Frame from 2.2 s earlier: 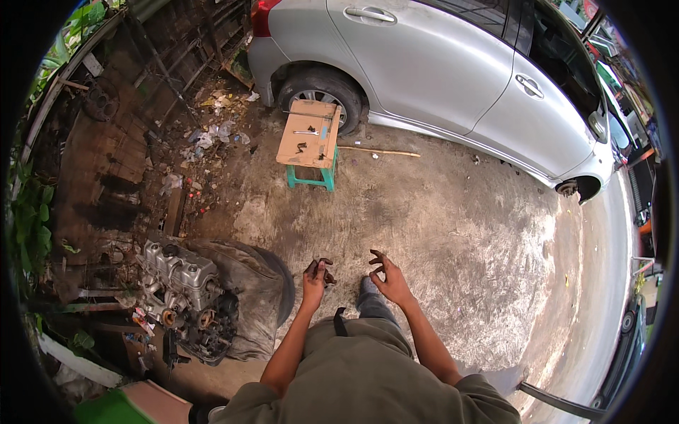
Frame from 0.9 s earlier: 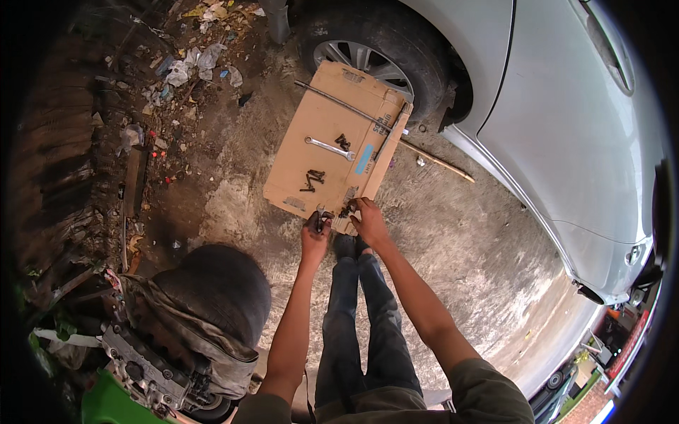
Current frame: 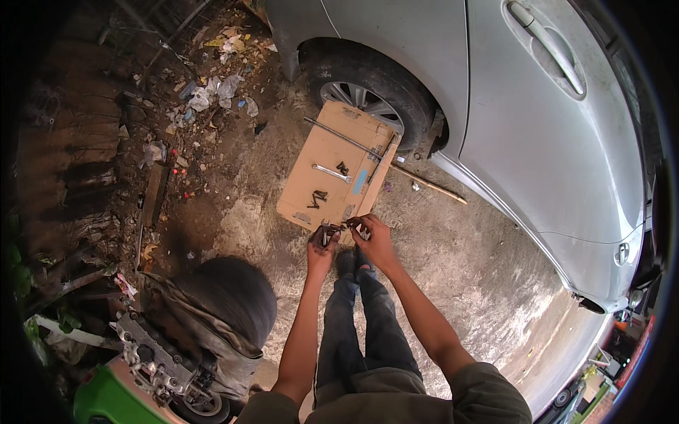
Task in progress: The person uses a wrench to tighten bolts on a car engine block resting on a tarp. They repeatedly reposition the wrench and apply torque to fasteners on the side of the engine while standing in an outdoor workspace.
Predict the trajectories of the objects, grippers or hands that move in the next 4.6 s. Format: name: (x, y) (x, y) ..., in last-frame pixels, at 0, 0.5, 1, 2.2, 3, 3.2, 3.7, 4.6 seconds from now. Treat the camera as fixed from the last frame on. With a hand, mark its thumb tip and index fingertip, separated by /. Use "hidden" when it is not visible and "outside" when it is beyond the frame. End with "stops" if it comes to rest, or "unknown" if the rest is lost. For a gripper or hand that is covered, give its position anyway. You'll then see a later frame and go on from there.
small steel wrench: (325, 235) (337, 282) (322, 342) outside outside outside (148, 393) hidden
dark metal bolt: (348, 225) (359, 275) (340, 337) outside outside outside (150, 392) (179, 352)
left hand: (339, 233)/(335, 227) (361, 281)/(356, 270) (346, 342)/(339, 335) outside outside outside/(185, 422) (149, 394)/(151, 391) (177, 351)/(177, 351)
right hand: (353, 232)/(353, 221) (367, 288)/(364, 265) (360, 350)/(355, 338) outside outside (203, 423)/(199, 418) (163, 376)/(158, 368) (166, 366)/(163, 358)

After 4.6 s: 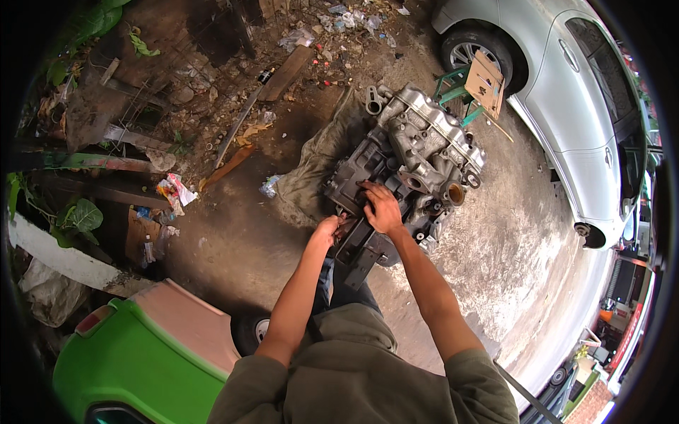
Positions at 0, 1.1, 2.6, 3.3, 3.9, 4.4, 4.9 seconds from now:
left hand: (337, 217)/(340, 215) (331, 213)/(333, 209) (337, 211)/(326, 208) (337, 212)/(336, 208) (338, 206)/(331, 210) (339, 209)/(345, 210) (341, 208)/(343, 208)

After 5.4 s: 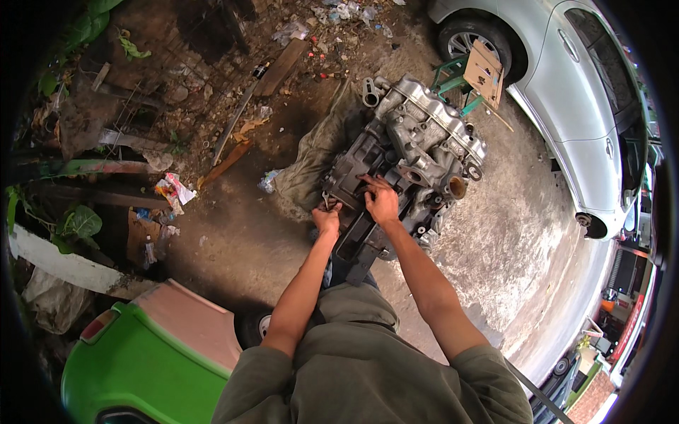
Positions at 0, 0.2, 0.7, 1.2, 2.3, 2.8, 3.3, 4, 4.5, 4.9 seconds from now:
left hand: (341, 205)/(325, 203) (344, 204)/(326, 202) (334, 204)/(337, 203) stops

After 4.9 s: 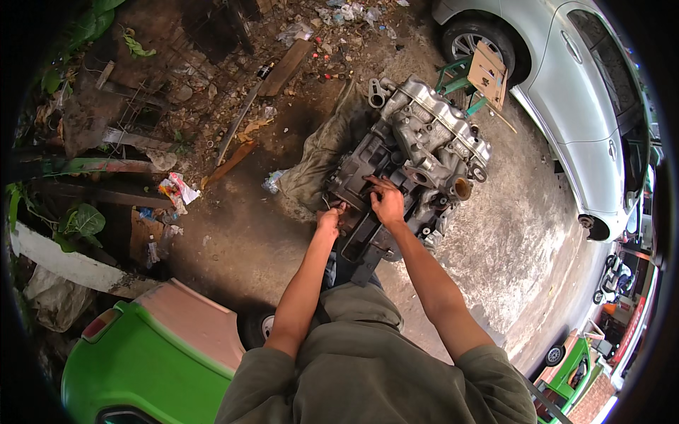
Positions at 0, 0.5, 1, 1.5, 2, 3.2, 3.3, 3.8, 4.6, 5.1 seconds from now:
left hand: (338, 202)/(340, 204) (341, 203)/(343, 206) (338, 200)/(341, 204) (340, 204)/(342, 204) (317, 197)/(323, 198) (322, 194)/(327, 196) (322, 193)/(327, 196) (323, 192)/(328, 197) (323, 191)/(327, 196) (333, 208)/(334, 206)

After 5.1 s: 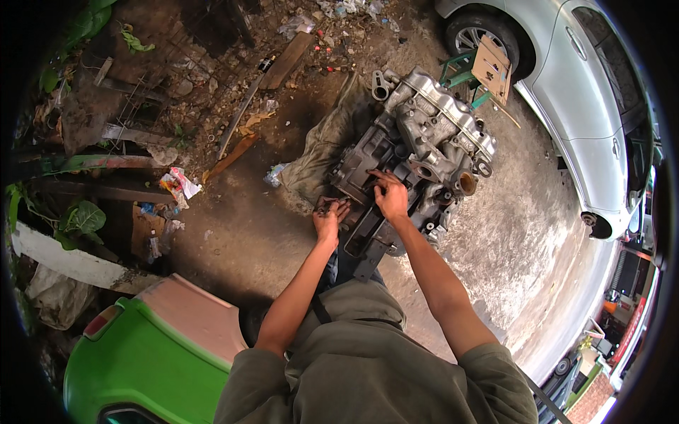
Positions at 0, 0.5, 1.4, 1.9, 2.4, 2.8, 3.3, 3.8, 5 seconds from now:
left hand: (336, 201)/(337, 200) (349, 215)/(347, 208) (337, 206)/(340, 205) (330, 197)/(337, 198) (328, 196)/(336, 197) (334, 197)/(340, 197) (349, 220)/(351, 217) (336, 218)/(342, 213) (328, 197)/(336, 198)

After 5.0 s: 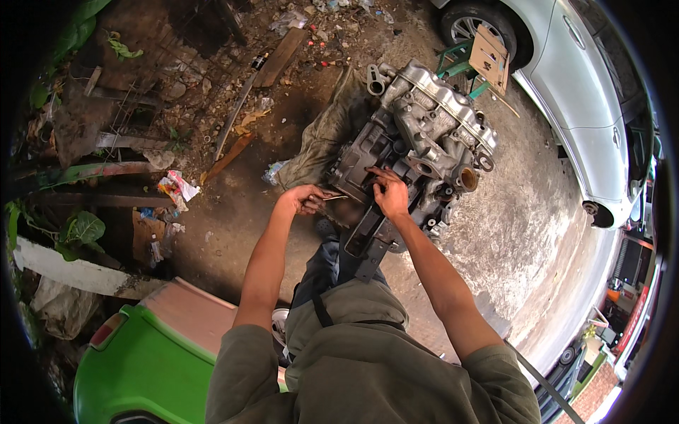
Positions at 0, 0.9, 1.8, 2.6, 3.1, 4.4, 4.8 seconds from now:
small steel wrench: (333, 197) (334, 199) (336, 213) (331, 187) (334, 187) (347, 203) (325, 208)
left hand: (327, 195)/(335, 196) (328, 196)/(338, 197) (335, 218)/(340, 220) (322, 178)/(327, 182) (328, 181)/(332, 185) (348, 216)/(352, 206) (330, 204)/(331, 208)

